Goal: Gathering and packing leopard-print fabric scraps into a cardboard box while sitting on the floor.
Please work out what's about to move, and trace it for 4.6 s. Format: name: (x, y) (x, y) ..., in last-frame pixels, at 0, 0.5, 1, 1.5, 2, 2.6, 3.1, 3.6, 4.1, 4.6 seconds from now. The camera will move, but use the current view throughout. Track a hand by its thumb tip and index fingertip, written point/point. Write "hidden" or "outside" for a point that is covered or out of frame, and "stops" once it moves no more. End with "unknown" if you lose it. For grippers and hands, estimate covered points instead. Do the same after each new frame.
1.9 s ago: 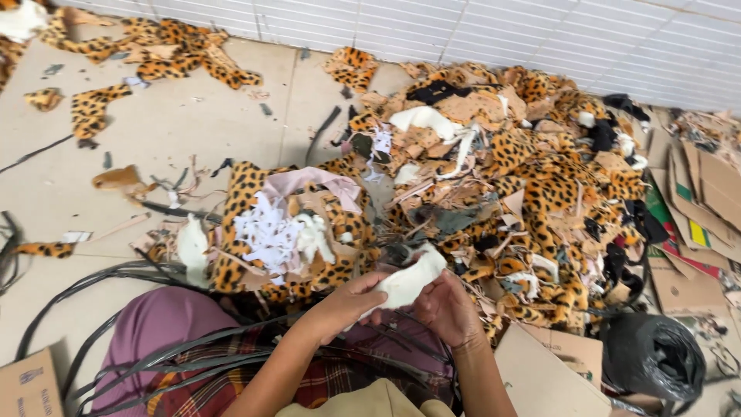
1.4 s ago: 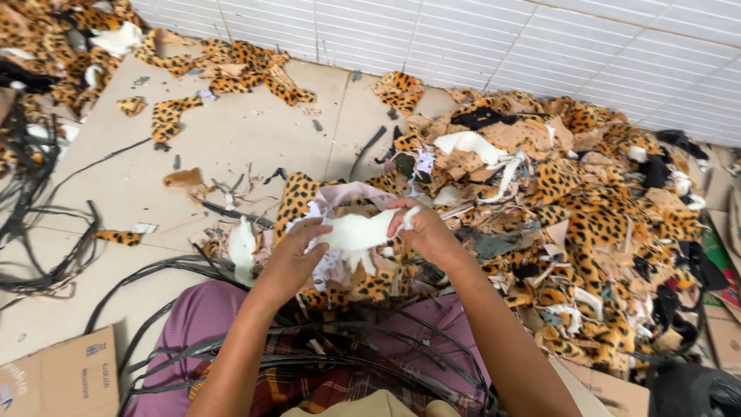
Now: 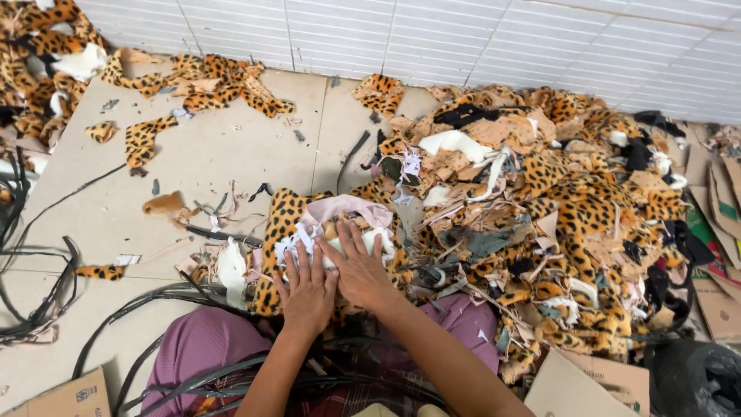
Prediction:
white fleece scrap: (357, 244) (341, 254) stops
leopard-print fabric scrap: hidden hidden hidden (481, 291) (449, 323) (360, 245) (320, 203) (317, 209) (321, 207) (331, 205)
left hand: (336, 270)/(317, 245) (439, 287)/(429, 254) (523, 329)/(518, 298) (490, 298)/(484, 283) (444, 314)/(448, 293) (329, 250)/(330, 241) (293, 214)/(280, 196) (314, 226)/(303, 206) (324, 225)/(304, 200) (447, 266)/(441, 238)
right hand: (328, 271)/(318, 239) (430, 281)/(431, 250) (534, 318)/(553, 296) (482, 305)/(484, 303) (489, 291)/(508, 264) (380, 254)/(381, 243) (343, 209)/(349, 192) (329, 233)/(327, 213) (331, 230)/(326, 211) (450, 275)/(447, 257)

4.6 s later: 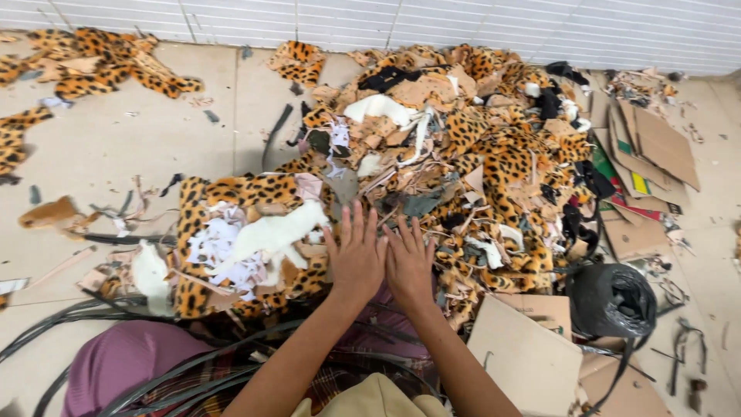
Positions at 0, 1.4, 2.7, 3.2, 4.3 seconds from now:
leopard-print fabric scrap: hidden (387, 272) (271, 316) (224, 281) (245, 272)
left hand: (384, 236)/(375, 209) (386, 281)/(395, 279) (263, 332)/(267, 302) (212, 308)/(196, 282) (255, 274)/(227, 252)
right hand: (388, 245)/(383, 227) (401, 291)/(396, 297) (282, 317)/(271, 306) (243, 250)/(229, 226) (255, 271)/(238, 246)

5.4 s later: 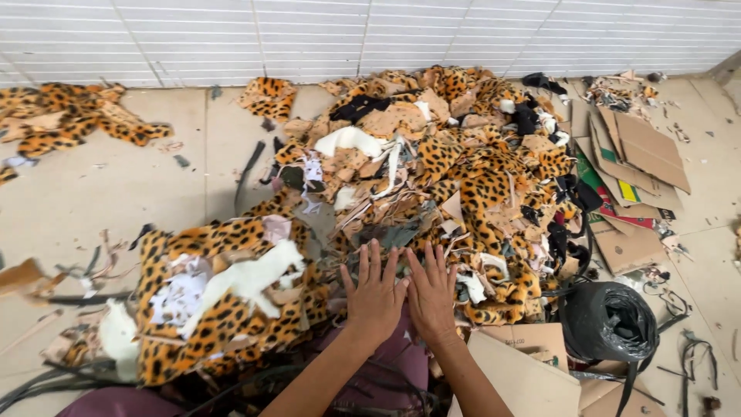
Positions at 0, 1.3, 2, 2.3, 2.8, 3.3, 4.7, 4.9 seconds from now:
leopard-print fabric scrap: hidden (389, 288) (381, 311) (381, 307) (372, 342) (382, 366) (262, 264) (245, 253)
beige fabric strip: hidden hidden (403, 298) (399, 304) (371, 367) (368, 384) (351, 359) (351, 359)
left hand: (407, 280)/(394, 247) (378, 277)/(387, 300) (375, 321)/(363, 333) (371, 314)/(381, 305) (333, 315)/(348, 304) (350, 368)/(363, 312) (276, 333)/(250, 293) (265, 338)/(249, 299)
right hand: (407, 279)/(408, 250) (409, 325)/(396, 333) (415, 320)/(395, 312) (399, 328)/(398, 316) (411, 368)/(412, 361) (398, 358)/(404, 349) (269, 228)/(273, 198) (253, 304)/(249, 267)

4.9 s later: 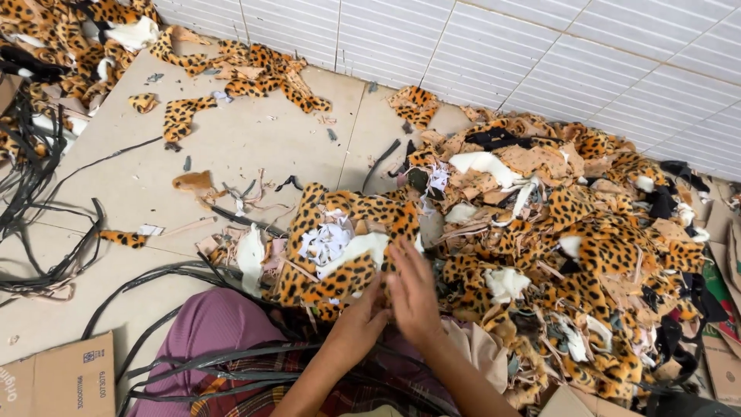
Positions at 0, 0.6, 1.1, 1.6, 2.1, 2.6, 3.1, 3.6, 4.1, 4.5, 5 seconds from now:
leopard-print fabric scrap: (399, 229) (402, 249) stops
beige fabric strip: (475, 351) (475, 351) (475, 351) (475, 351) (475, 351) (479, 374) (499, 383) (466, 392) (417, 338) (399, 296) (338, 223)
left hand: (392, 307)/(379, 269) (361, 282)/(351, 246) (360, 294)/(348, 254) (337, 315)/(319, 277) (436, 340)/(440, 303) (469, 368)/(471, 325) (467, 390)/(468, 375) (470, 396)/(476, 391) (409, 363)/(422, 320) (354, 287)/(367, 248) (301, 232)/(279, 194)
right hand: (392, 274)/(393, 243) (356, 254)/(355, 230) (361, 254)/(359, 230) (361, 249)/(361, 225) (480, 313)/(480, 305) (466, 352)/(470, 361) (519, 356)/(514, 356) (467, 311)/(414, 344) (446, 312)/(427, 313) (452, 299)/(462, 287) (394, 229)/(402, 206)

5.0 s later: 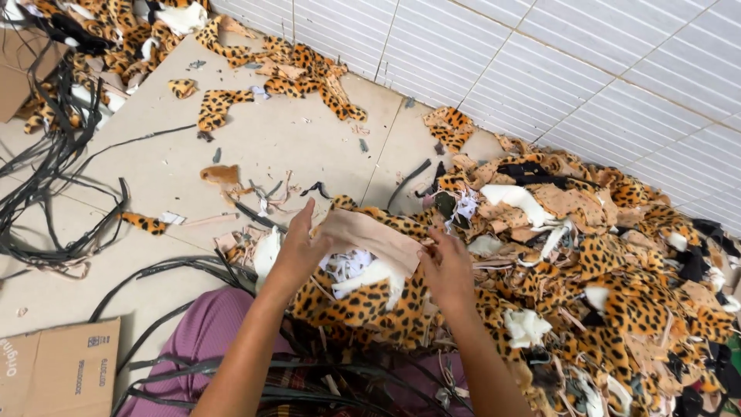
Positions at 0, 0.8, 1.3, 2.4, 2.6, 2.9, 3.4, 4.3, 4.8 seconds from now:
leopard-print fabric scrap: hidden hidden hidden (589, 314) (570, 323) (545, 349) (393, 335) (357, 274) (377, 278)
left hand: (331, 241)/(313, 199) (369, 260)/(355, 236) (427, 282)/(415, 246) (586, 322)/(564, 300) (579, 334)/(558, 312) (561, 357)/(536, 331) (383, 332)/(388, 320) (370, 267)/(355, 242) (388, 266)/(366, 236)
right hand: (423, 251)/(435, 228) (369, 263)/(370, 236) (422, 276)/(424, 248) (577, 326)/(579, 317) (547, 349)/(538, 333) (559, 343)/(559, 323) (428, 340)/(424, 330) (360, 272)/(356, 245) (377, 268)/(368, 238)

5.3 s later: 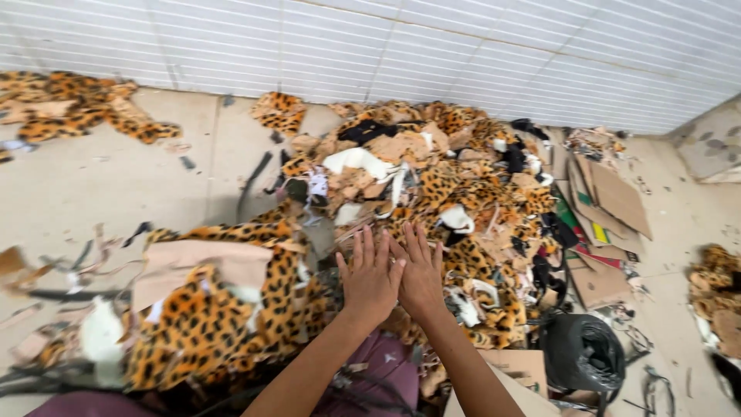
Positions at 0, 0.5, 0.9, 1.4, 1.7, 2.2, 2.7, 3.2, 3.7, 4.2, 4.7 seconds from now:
leopard-print fabric scrap: hidden (474, 264) (434, 279) (366, 339) (337, 351) (306, 389) (287, 381) (265, 345) (227, 319) (246, 311) (252, 317)
left hand: (404, 258)/(385, 233) (437, 284)/(423, 261) (423, 291)/(421, 269) (358, 350)/(367, 334) (303, 347)/(316, 349) (288, 384)/(297, 373) (269, 391)/(285, 362) (237, 353)/(242, 351) (208, 319)/(177, 293) (235, 273)/(213, 253) (242, 278)/(223, 257)
right hand: (387, 262)/(386, 236) (471, 266)/(472, 263) (437, 284)/(434, 277) (383, 295)/(369, 303) (345, 306)/(340, 319) (296, 355)/(308, 361) (269, 354)/(279, 362) (285, 343)/(287, 332) (232, 288)/(226, 260) (231, 266)/(228, 239) (238, 269)/(234, 243)

